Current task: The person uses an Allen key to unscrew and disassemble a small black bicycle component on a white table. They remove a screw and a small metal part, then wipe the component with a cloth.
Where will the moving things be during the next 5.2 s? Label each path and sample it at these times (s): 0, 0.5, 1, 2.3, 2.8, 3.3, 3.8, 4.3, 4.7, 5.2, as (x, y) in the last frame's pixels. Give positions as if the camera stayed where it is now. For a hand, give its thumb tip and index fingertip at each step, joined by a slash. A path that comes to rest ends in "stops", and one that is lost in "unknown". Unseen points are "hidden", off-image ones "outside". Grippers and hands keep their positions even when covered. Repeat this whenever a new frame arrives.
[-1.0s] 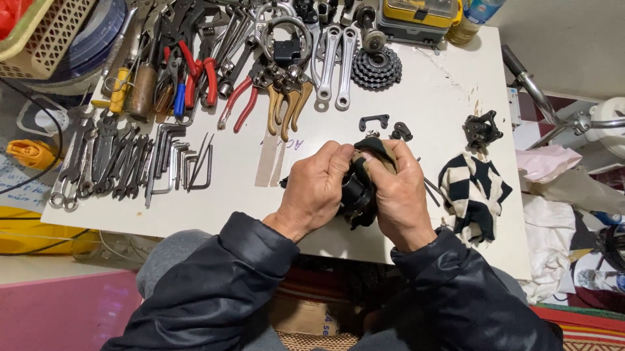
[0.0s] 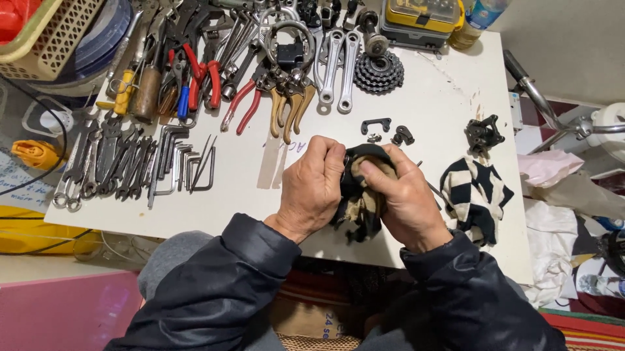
small black bicycle component: (348, 177) (339, 178) (340, 182) (335, 182) (327, 173) (330, 159) (330, 160) (341, 172) (335, 175) (337, 180)
tan and black cloth: (362, 193) (367, 167) (369, 169) (356, 173) (351, 181) (349, 194) (349, 192) (369, 176) (364, 181) (361, 191)
left hand: (337, 146)/(337, 158) (333, 136)/(342, 142) (340, 146)/(355, 155) (334, 137)/(345, 157) (328, 139)/(341, 154) (319, 129)/(330, 134) (322, 128)/(331, 135) (338, 144)/(343, 155) (333, 145)/(339, 156) (337, 153)/(341, 161)
right hand: (361, 162)/(363, 157) (352, 170)/(363, 154) (355, 164)/(362, 157) (337, 177)/(342, 159) (337, 181)/(341, 167) (344, 185)/(343, 170) (342, 180)/(344, 168) (360, 170)/(363, 156) (350, 176)/(352, 164) (353, 180)/(357, 169)

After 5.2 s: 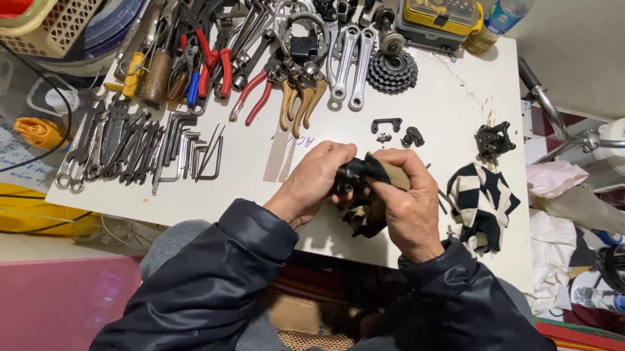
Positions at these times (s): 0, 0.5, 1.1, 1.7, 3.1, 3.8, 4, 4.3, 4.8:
small black bicycle component: (349, 177) (350, 177) (333, 162) (346, 163) (354, 171) stops
tan and black cloth: (374, 190) (373, 196) (358, 182) (361, 207) (364, 221) stops
left hand: (352, 149)/(354, 159) (353, 147)/(354, 158) (329, 111)/(342, 148) (358, 194)/(346, 145) (359, 187)/(356, 155) (352, 183)/(346, 172) (353, 178)/(348, 168) (355, 179)/(349, 171) (354, 182)/(352, 163)
right hand: (366, 178)/(372, 167) (374, 168)/(380, 154) (343, 194)/(349, 161) (359, 181)/(367, 168) (364, 180)/(371, 174) (362, 177)/(370, 172) (365, 175)/(370, 173) (370, 173)/(376, 173) (370, 168)/(379, 176)

